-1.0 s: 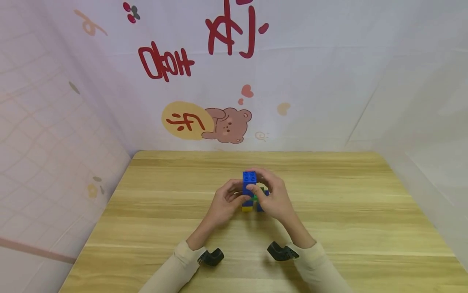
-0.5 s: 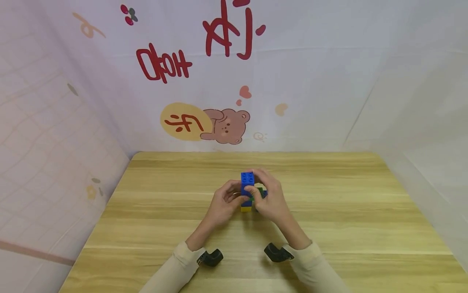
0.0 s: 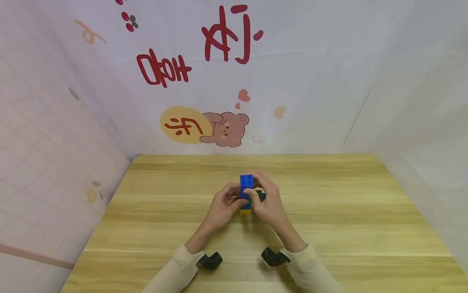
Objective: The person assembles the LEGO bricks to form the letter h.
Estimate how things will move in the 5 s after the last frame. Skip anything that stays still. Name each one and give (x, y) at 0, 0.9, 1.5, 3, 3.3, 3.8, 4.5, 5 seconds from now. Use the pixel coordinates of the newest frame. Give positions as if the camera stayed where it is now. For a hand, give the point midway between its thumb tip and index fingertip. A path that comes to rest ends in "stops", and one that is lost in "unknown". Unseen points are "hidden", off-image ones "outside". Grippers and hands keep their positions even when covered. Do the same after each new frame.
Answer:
right hand: (244, 183) (245, 185) (257, 196) (259, 201) (259, 200) stops

